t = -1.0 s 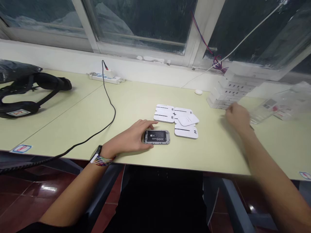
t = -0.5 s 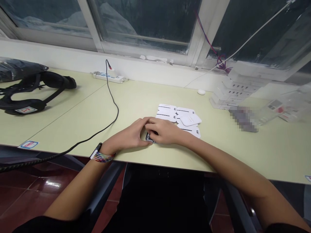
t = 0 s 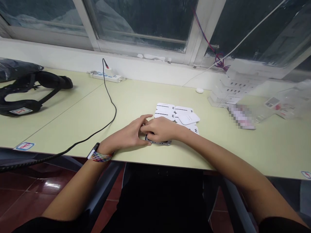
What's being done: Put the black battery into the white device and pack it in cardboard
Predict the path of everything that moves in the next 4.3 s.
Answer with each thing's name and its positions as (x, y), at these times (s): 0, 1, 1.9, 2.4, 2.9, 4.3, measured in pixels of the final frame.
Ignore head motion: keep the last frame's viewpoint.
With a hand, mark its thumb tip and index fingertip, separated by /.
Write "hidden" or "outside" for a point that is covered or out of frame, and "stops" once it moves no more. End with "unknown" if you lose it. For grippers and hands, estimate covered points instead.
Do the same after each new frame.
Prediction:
black rectangular battery: hidden (159, 138) (179, 133) stops
right hand: (148, 134)/(151, 138) (151, 132)/(154, 135) (185, 140)/(179, 126) (185, 141)/(177, 128) (184, 141)/(177, 128) (183, 139)/(176, 124)

